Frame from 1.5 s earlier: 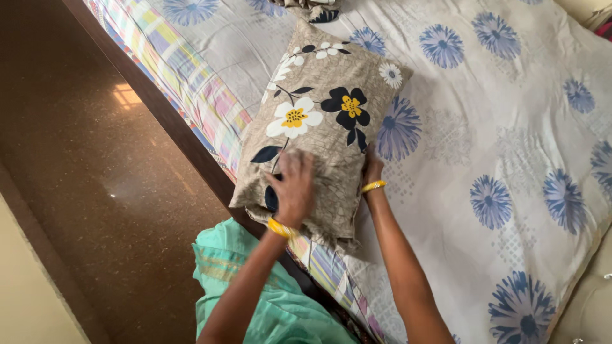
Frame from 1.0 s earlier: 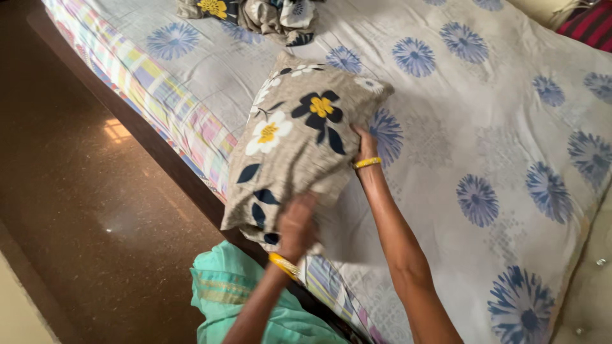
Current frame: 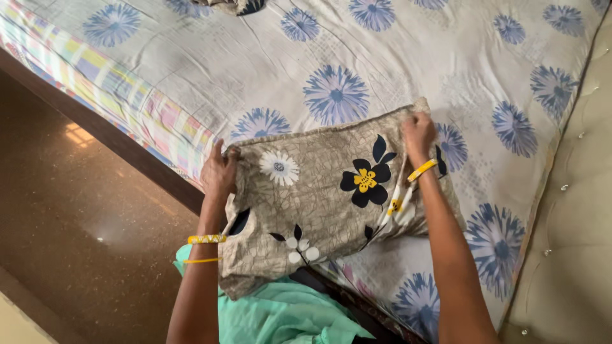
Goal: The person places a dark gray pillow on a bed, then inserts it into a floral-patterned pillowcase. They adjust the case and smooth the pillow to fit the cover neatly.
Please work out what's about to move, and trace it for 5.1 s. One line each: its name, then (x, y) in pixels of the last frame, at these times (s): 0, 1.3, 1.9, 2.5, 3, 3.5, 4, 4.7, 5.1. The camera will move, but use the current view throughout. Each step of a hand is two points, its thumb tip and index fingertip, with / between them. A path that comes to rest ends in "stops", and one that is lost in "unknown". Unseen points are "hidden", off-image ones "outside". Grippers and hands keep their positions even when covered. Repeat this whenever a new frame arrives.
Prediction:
pillow in floral pillowcase: (330, 196) (330, 106) (348, 96) (308, 122) (313, 123) (307, 124) (306, 125) (321, 117) (321, 119)
left hand: (234, 153)/(221, 140) (146, 83)/(142, 62) (160, 51)/(161, 44) (218, 178)/(219, 174) (277, 176)/(281, 179) (269, 180)/(274, 182) (262, 187)/(265, 191) (309, 117)/(295, 84) (308, 108)/(295, 81)
right hand: (408, 116)/(409, 117) (505, 90)/(516, 78) (522, 51)/(529, 40) (413, 178)/(413, 173) (345, 184)/(345, 182) (341, 198)/(341, 197) (355, 180)/(355, 176) (327, 109)/(339, 87) (325, 101)/(335, 82)

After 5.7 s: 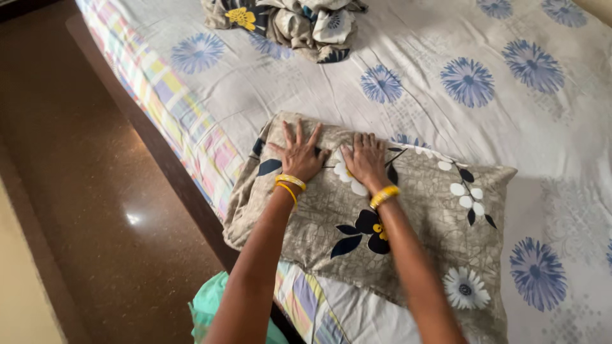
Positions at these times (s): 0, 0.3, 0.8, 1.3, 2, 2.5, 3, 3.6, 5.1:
pillow in floral pillowcase: (375, 218) (366, 216) (357, 212) (364, 189) (354, 201) (354, 196) (344, 204) (346, 205) (356, 198)
left hand: (332, 153)/(322, 124) (323, 166)/(317, 136) (314, 163)/(310, 133) (391, 191)/(394, 154) (347, 235)/(345, 197) (265, 192)/(243, 166) (291, 180)/(282, 150) (285, 177)/(278, 148) (258, 205)/(259, 210)
right hand: (347, 145)/(361, 132) (335, 169)/(354, 145) (334, 163)/(350, 141) (436, 183)/(456, 164) (456, 250)/(472, 231) (431, 239)/(448, 221) (296, 166)/(306, 141) (289, 148)/(305, 123) (450, 283)/(452, 269)

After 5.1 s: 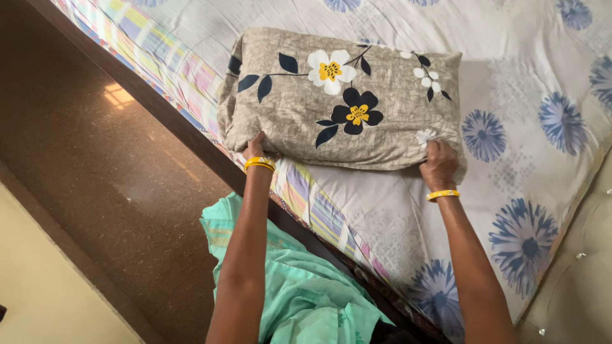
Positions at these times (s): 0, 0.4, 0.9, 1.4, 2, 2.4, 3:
pillow in floral pillowcase: (342, 103) (354, 116) (339, 124) (333, 119) (345, 122) (337, 122) (350, 119)
left hand: (259, 131)/(260, 139) (196, 68)/(199, 65) (288, 95)/(265, 66) (265, 132)/(247, 108) (242, 98)/(217, 99) (219, 95)/(215, 101) (262, 55)/(249, 55)
right hand: (430, 154)/(429, 142) (539, 84)/(535, 83) (430, 86)/(449, 65) (416, 133)/(428, 120) (378, 111)/(383, 102) (388, 110)/(386, 106) (409, 94)/(407, 92)

